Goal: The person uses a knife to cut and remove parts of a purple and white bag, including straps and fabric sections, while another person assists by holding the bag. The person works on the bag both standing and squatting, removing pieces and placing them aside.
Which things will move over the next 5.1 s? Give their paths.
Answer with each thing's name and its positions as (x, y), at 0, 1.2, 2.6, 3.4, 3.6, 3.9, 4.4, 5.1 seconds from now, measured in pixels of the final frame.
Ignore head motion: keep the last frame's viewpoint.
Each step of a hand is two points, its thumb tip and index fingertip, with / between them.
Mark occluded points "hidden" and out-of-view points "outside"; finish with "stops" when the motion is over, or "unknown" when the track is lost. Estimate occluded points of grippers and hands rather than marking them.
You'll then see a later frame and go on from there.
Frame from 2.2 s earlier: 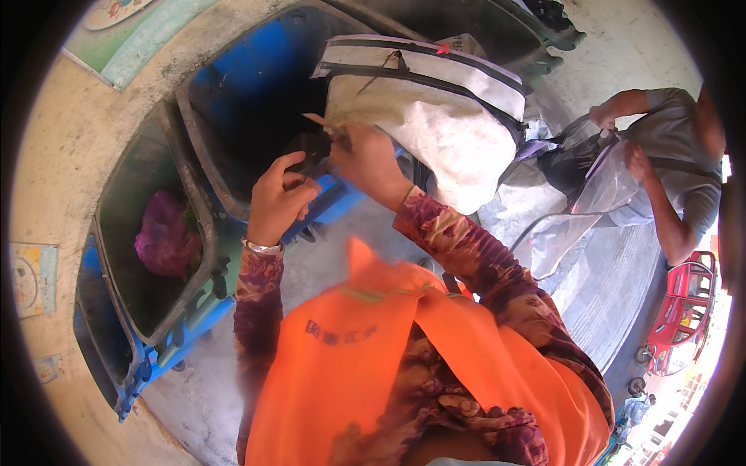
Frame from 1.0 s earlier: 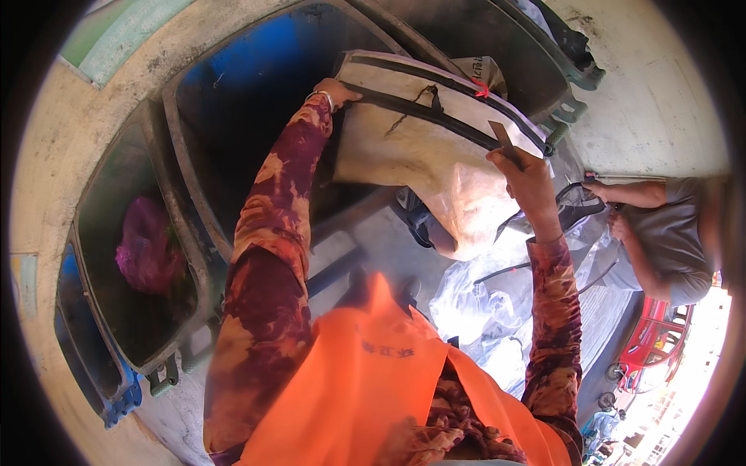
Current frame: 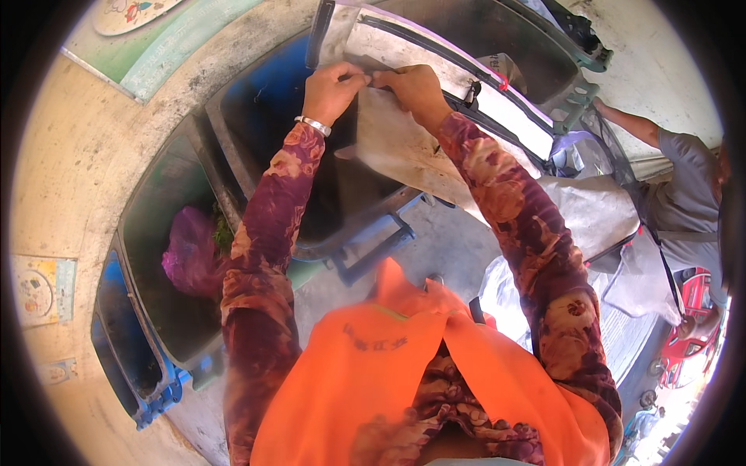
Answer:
white and purple bag with black zippers: (431, 128) (418, 143) (431, 152) (467, 148) (447, 141) (427, 157) (430, 158) (436, 153)
flat-bladed knife: (371, 68) (405, 76) (438, 111) (427, 113) (424, 114) (458, 100) (462, 118) hidden
left hand: (365, 78)/(358, 76) (387, 83)/(390, 66) (428, 104)/(428, 99) (425, 108)/(422, 103) (410, 94)/(405, 89) (401, 104)/(405, 89) (410, 104)/(413, 100) (411, 108)/(422, 105)
right hand: (377, 74)/(383, 86) (411, 89)/(423, 85) (444, 126)/(448, 133) (420, 119)/(425, 122) (431, 124)/(436, 131) (463, 112)/(466, 119) (459, 125)/(460, 130) (450, 114)/(451, 116)

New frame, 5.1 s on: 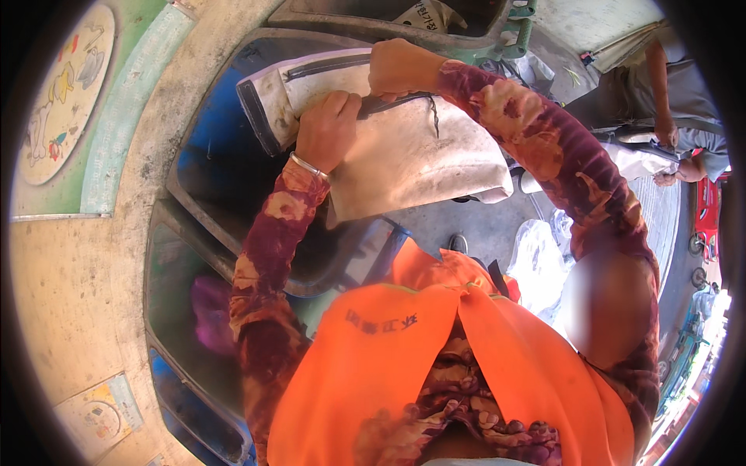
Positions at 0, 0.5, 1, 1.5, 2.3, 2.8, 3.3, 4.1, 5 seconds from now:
white and purple bag with black zippers: (396, 140) (399, 141) (403, 141) (405, 140) (410, 135) (403, 140) (402, 143) (413, 153) (384, 113)
flat-bladed knife: hidden hidden hidden hidden hidden (420, 62) (413, 78) (426, 60) (389, 53)
left hand: (351, 106)/(359, 98) (352, 99)/(358, 91) (354, 100)/(361, 90) (357, 104)/(366, 93) (357, 110)/(363, 101) (343, 106)/(338, 100) (340, 104)/(341, 98) (391, 127)/(383, 118) (302, 83)/(293, 88)
right hand: (392, 93)/(395, 94) (394, 80)/(405, 86) (387, 80)/(400, 84) (381, 81)/(385, 85) (375, 93)/(376, 94) (439, 68)/(435, 72) (409, 99)/(412, 90) (418, 82)/(417, 84) (403, 98)/(404, 89)

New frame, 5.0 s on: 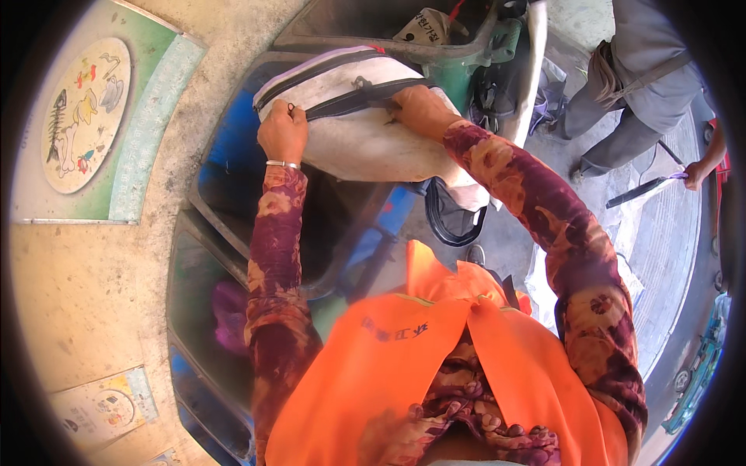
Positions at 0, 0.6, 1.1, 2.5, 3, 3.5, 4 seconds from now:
white and purple bag with black zippers: (373, 128) (359, 128) (361, 124) (346, 124) (348, 136) (386, 122) (386, 126)
flat-bladed knife: (367, 71) (339, 72) (339, 67) (306, 57) (285, 74) (295, 97) (303, 96)
black zipper slider with ring pull: (291, 111) (298, 85) (293, 84) (250, 103) (255, 97) (266, 107) (262, 103)
left hand: (295, 106)/(288, 111) (299, 79)/(296, 85) (297, 78)/(294, 86) (252, 99)/(250, 101) (258, 93)/(252, 94) (255, 92)/(250, 94) (258, 95)/(254, 100)
right hand: (391, 112)/(394, 103) (335, 103)/(342, 90) (332, 93)/(340, 76) (300, 89)/(308, 60) (289, 89)/(294, 75) (305, 107)/(302, 119) (305, 114)/(308, 122)

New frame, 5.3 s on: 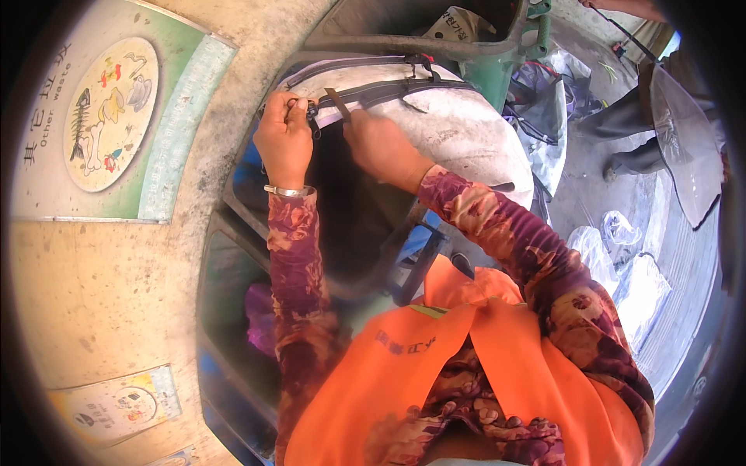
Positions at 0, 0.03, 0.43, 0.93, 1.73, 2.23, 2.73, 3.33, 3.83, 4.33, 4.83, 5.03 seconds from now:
flat-bladed knife: (339, 105) (340, 106) (340, 118) (327, 104) (320, 109) (326, 122) (322, 82) (352, 70) (434, 45) (421, 51) (418, 66) (416, 60)
black zipper slider with ring pull: (308, 111) (308, 111) (305, 116) (309, 119) (311, 128) (308, 132) (301, 124) hidden hidden hidden hidden hidden
left hand: (306, 101)/(301, 104) (305, 101)/(302, 105) (296, 104)/(299, 111) (296, 108)/(303, 116) (297, 117)/(302, 123) (297, 121)/(301, 127) (299, 119)/(294, 121) (324, 96)/(329, 124) (332, 81)/(344, 72) (342, 80)/(353, 71) (349, 82)/(350, 76) (351, 81)/(351, 72)
right hand: (345, 129)/(358, 125) (344, 130)/(357, 126) (346, 136)/(357, 133) (340, 134)/(348, 128) (342, 142)/(349, 135) (346, 145)/(351, 137) (331, 110)/(334, 106) (340, 92)/(348, 98) (413, 67)/(416, 73) (400, 75)/(402, 82) (398, 87)/(401, 94) (398, 82)/(400, 86)

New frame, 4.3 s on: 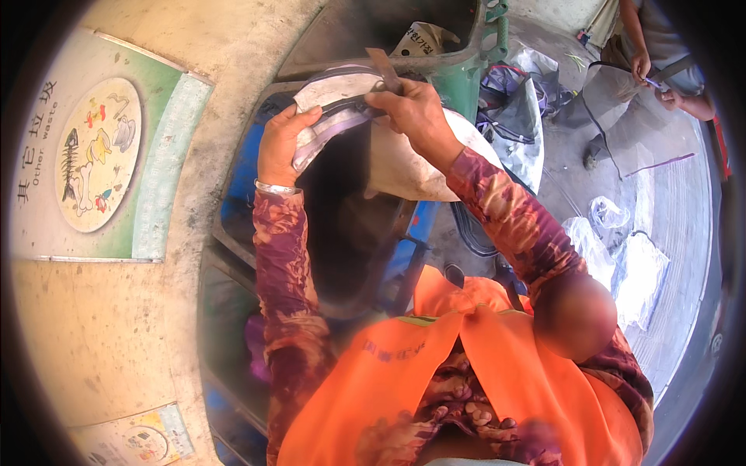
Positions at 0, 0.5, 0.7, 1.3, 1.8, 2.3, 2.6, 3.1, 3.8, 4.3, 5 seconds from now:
white and purple bag with black zippers: (406, 149) (402, 150) (401, 149) (403, 154) (411, 155) (433, 142) (435, 140) (411, 151) (411, 155) (377, 147) (339, 160)
flat-bladed knife: (386, 71) (384, 86) (382, 81) (395, 74) (394, 83) (366, 104) (355, 109) (401, 64) (319, 81) (597, 236) (617, 265)
black zipper slider with ring pull: hidden hidden hidden hidden hidden hidden hidden (336, 107) (310, 108) (583, 231) (610, 255)
left hand: (315, 108)/(324, 98) (321, 110)/(322, 104) (323, 108)/(323, 99) (352, 116)/(351, 92) (355, 100)/(353, 97) (354, 103)/(352, 98) (342, 102)/(342, 98) (333, 108)/(329, 103) (334, 112)/(333, 107) (281, 141)/(281, 142) (251, 162)/(247, 162)
right hand: (368, 97)/(371, 103) (368, 109)/(371, 116) (367, 104)/(370, 108) (378, 97)/(379, 106) (394, 96)/(401, 107) (370, 120)/(382, 118) (359, 127)/(371, 126) (405, 94)/(408, 90) (330, 96)/(328, 86) (584, 236)/(581, 240) (610, 255)/(608, 259)

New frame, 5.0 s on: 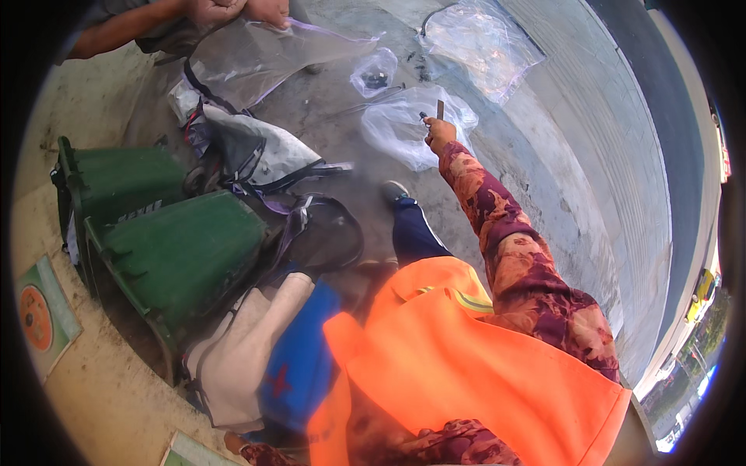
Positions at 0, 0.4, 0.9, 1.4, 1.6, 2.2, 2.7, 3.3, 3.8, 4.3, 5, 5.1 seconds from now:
white and purple bag with black zippers: (239, 355) (245, 352) (254, 352) (254, 352) (245, 351) (245, 351) (245, 351) (244, 346) (247, 330) (368, 234) (407, 246) (404, 236)
flat-bladed knife: (441, 112) (444, 64) (417, 142) (331, 178) (303, 214) (350, 202) (385, 193) (336, 197) (392, 175) (460, 210) (463, 186) (461, 181)
black zipper slider with ring pull: (423, 118) (425, 70) hidden hidden hidden hidden hidden hidden hidden hidden hidden hidden
left hand: (230, 427)/(230, 428) (230, 433)/(231, 434) (227, 434)/(229, 436) (221, 429)/(224, 432) (201, 421)/(195, 423) (322, 167)/(329, 164) (318, 246)/(322, 238) (257, 355)/(262, 356) (296, 343)/(289, 340) (388, 283)/(380, 274) (411, 290)/(405, 282) (429, 284)/(420, 277)
right hand: (423, 118)/(426, 122) (426, 84)/(428, 77) (413, 152)/(409, 154) (339, 188)/(342, 195) (309, 223)/(316, 228) (379, 225)/(380, 231) (388, 206)/(386, 212) (344, 209)/(345, 215) (398, 189)/(395, 195) (464, 221)/(463, 225) (470, 190)/(474, 194) (468, 186)/(472, 188)

